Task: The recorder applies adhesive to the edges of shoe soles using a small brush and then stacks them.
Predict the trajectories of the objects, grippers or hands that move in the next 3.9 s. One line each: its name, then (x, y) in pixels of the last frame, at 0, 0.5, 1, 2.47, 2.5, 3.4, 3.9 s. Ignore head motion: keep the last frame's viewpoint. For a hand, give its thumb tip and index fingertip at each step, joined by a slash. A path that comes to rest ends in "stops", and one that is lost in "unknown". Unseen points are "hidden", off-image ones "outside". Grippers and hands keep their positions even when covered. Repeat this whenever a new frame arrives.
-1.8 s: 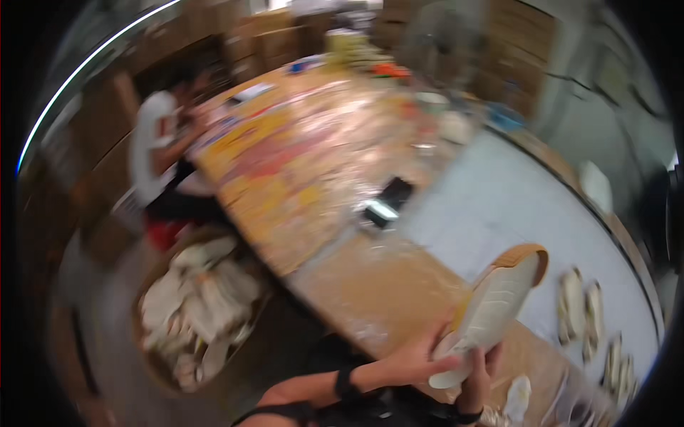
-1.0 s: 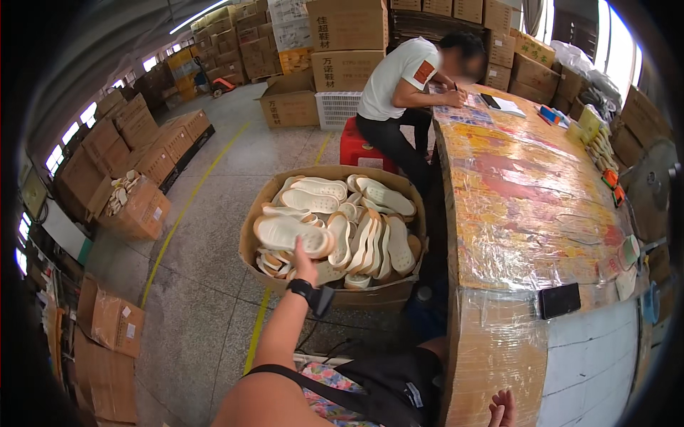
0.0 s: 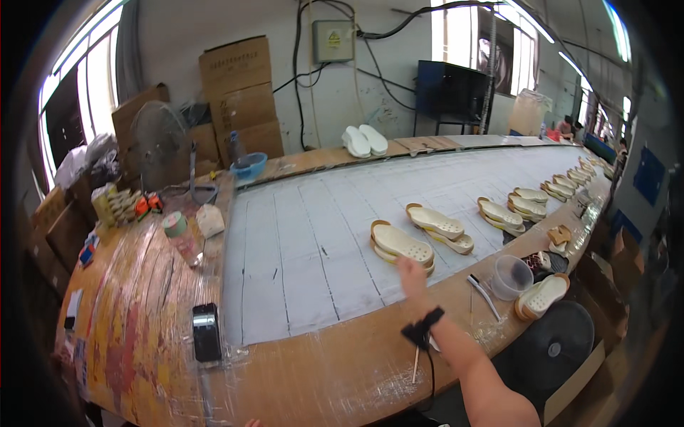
pair of cream and tan shoe soles: (401, 247) (395, 255) (323, 285) (273, 373) (270, 375) (298, 390) (258, 387)
left hand: (265, 426)/(260, 423) (265, 426)/(260, 424) (286, 411)/(271, 396) (306, 399)/(255, 384) (302, 400)/(252, 385) (282, 422)/(270, 411) (271, 402)/(256, 386)
right hand: (401, 260)/(398, 261) (423, 255)/(427, 254) (350, 291)/(338, 290) (339, 395)/(328, 375) (337, 394)/(327, 373) (358, 406)/(344, 387) outside/(322, 393)

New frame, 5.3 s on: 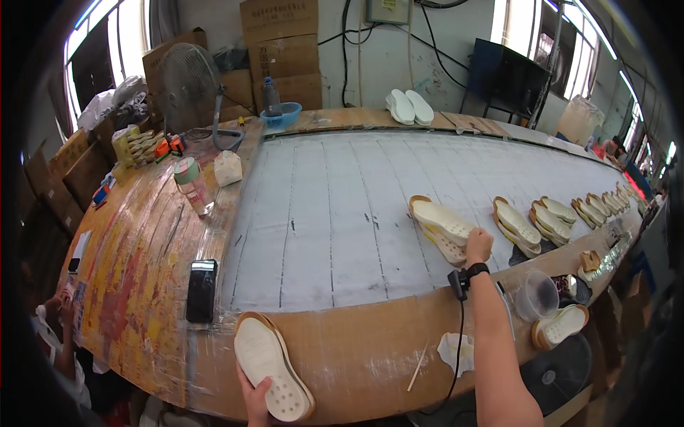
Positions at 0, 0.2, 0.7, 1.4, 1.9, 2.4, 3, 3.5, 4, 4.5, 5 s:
pair of cream and tan shoe soles: (271, 366) (275, 365) (256, 365) stops
pair of cream and tan shoe soles: (442, 227) (441, 226) (346, 278) (283, 357) (230, 398) (206, 407) outside (238, 425) outside outside outside
left hand: (269, 380)/(245, 355) (271, 376)/(247, 354) (301, 376)/(271, 336) (332, 401)/(282, 352) (249, 374)/(272, 353) (238, 391)/(261, 373) (241, 408)/(274, 399) (258, 410)/(274, 392) (263, 412)/(278, 392) (233, 413)/(272, 387) (233, 426)/(271, 411)
right hand: (472, 232)/(477, 230) (463, 239)/(474, 234) (392, 307)/(369, 301) (355, 373)/(334, 364) outside/(327, 376) outside/(292, 403) (275, 399)/(267, 392) (291, 392)/(283, 382) (297, 390)/(289, 387) (316, 375)/(306, 378) (295, 400)/(284, 385)

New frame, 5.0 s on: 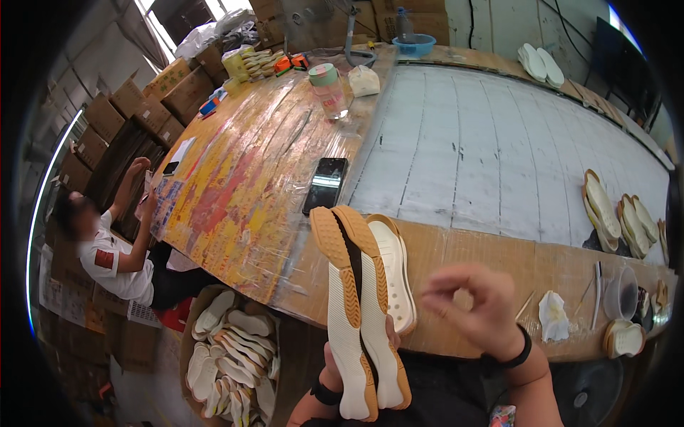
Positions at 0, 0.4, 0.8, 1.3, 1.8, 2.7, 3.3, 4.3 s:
pair of cream and tan shoe soles: (358, 313) (350, 308) (347, 305) (337, 312) (336, 311) (340, 309) (339, 308) (322, 309)
left hand: (333, 324)/(382, 315) (338, 323)/(367, 308) (347, 334)/(350, 296) (325, 309)/(369, 283) (324, 316)/(368, 287) (341, 335)/(325, 297) (334, 341)/(279, 295) (308, 322)/(334, 314)
right hand: (431, 298)/(430, 277) (399, 318)/(402, 303) (400, 306)/(410, 292) (422, 311)/(417, 296) (488, 225)/(482, 206) (395, 305)/(398, 291) (401, 296)/(412, 284) (411, 301)/(400, 297)

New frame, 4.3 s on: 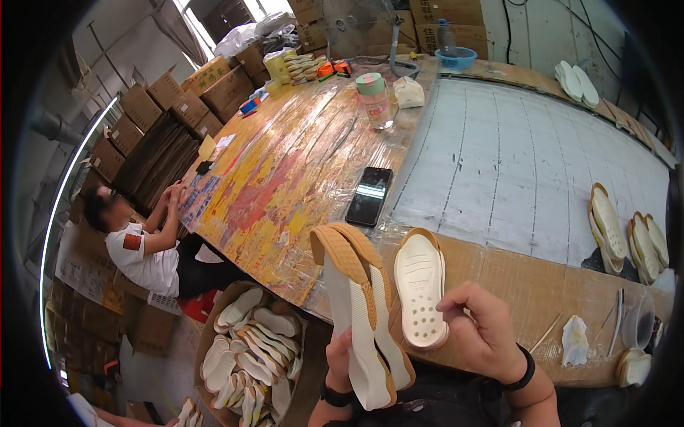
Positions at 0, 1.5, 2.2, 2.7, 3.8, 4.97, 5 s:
pair of cream and tan shoe soles: (420, 288) (427, 301) (425, 322) (454, 334) (489, 362) (464, 356) (462, 356)
pair of cream and tan shoe soles: (360, 315) (386, 315) (371, 328) (399, 336) (433, 364) (415, 358) (413, 358)
thin wooden stick brush: (545, 333) (545, 333) (545, 333) (539, 337) (550, 392) (556, 364) (552, 363)
left hand: (345, 327)/(371, 321) (371, 318)/(398, 305) (381, 327)/(409, 318) (395, 339)/(425, 336) (423, 376)/(452, 375) (413, 366)/(449, 359) (411, 366)/(447, 359)
right hand: (453, 313)/(443, 308) (424, 344)/(442, 296) (452, 359)/(454, 336) (551, 339)/(551, 336) (488, 385)/(502, 385) (503, 366)/(512, 362) (498, 366)/(506, 361)

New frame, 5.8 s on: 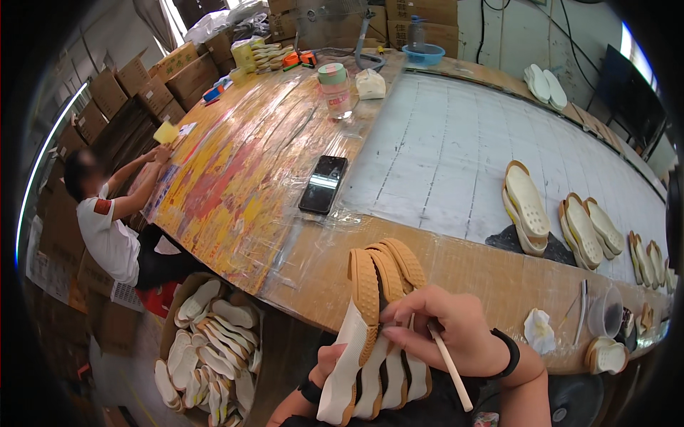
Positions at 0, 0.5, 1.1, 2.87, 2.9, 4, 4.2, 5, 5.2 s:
pair of cream and tan shoe soles: (406, 320) (400, 325) (380, 319) hidden hidden hidden hidden hidden hidden
pair of cream and tan shoe soles: (358, 336) (358, 337) (339, 335) hidden hidden hidden hidden hidden hidden
pair of cream and tan shoe soles: (526, 207) (526, 207) (526, 207) (526, 207) (526, 207) (487, 202) (488, 205) (464, 198) (440, 229)
thin wooden stick brush: (448, 363) (442, 366) (482, 333) hidden hidden hidden (501, 320) stops
left hand: (351, 343)/(385, 332) (347, 350)/(367, 322) (325, 341)/(360, 327) (233, 310)/(228, 307) (243, 308)/(236, 304) (318, 302)/(317, 297) (320, 301)/(319, 297) (330, 309)/(328, 299) (386, 328)/(376, 279)
right hand: (393, 331)/(403, 318) (405, 336)/(412, 321) (417, 323)/(417, 314) (455, 285)/(463, 275) (458, 285)/(467, 275) (505, 217)/(511, 215) (509, 211)/(505, 214) (485, 211)/(474, 209) (464, 271)/(445, 255)

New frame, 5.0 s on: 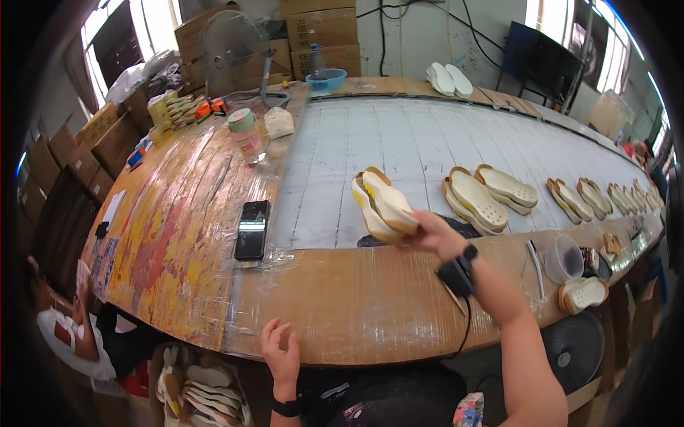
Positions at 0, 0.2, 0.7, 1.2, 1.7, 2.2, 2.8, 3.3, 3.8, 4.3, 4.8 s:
pair of cream and tan shoe soles: (384, 205) (366, 238) (369, 280) (351, 298) (353, 302) (337, 291) (303, 314) (317, 312) (322, 313) (329, 315) (331, 319)
thin wooden stick brush: (454, 299) (454, 299) (454, 299) (454, 299) (454, 299) (454, 299) (454, 299) (454, 299) (461, 287) (526, 276) (530, 285)
left hand: (296, 335)/(292, 327) (346, 330)/(324, 293) (359, 351)/(336, 307) (349, 333)/(321, 303) (368, 332)/(325, 306) (341, 321)/(302, 302) (293, 326)/(307, 313) (313, 326)/(296, 306) (317, 327)/(300, 306) (323, 330)/(304, 308) (324, 333)/(295, 312)
right hand: (401, 209)/(393, 211) (396, 263)/(375, 256) (383, 320)/(366, 311) (379, 331)/(368, 315) (377, 339)/(368, 317) (375, 333)/(375, 300) (385, 336)/(382, 313) (463, 296)/(469, 292) (464, 294)/(468, 290) (527, 280)/(530, 278) (464, 208)/(461, 206)

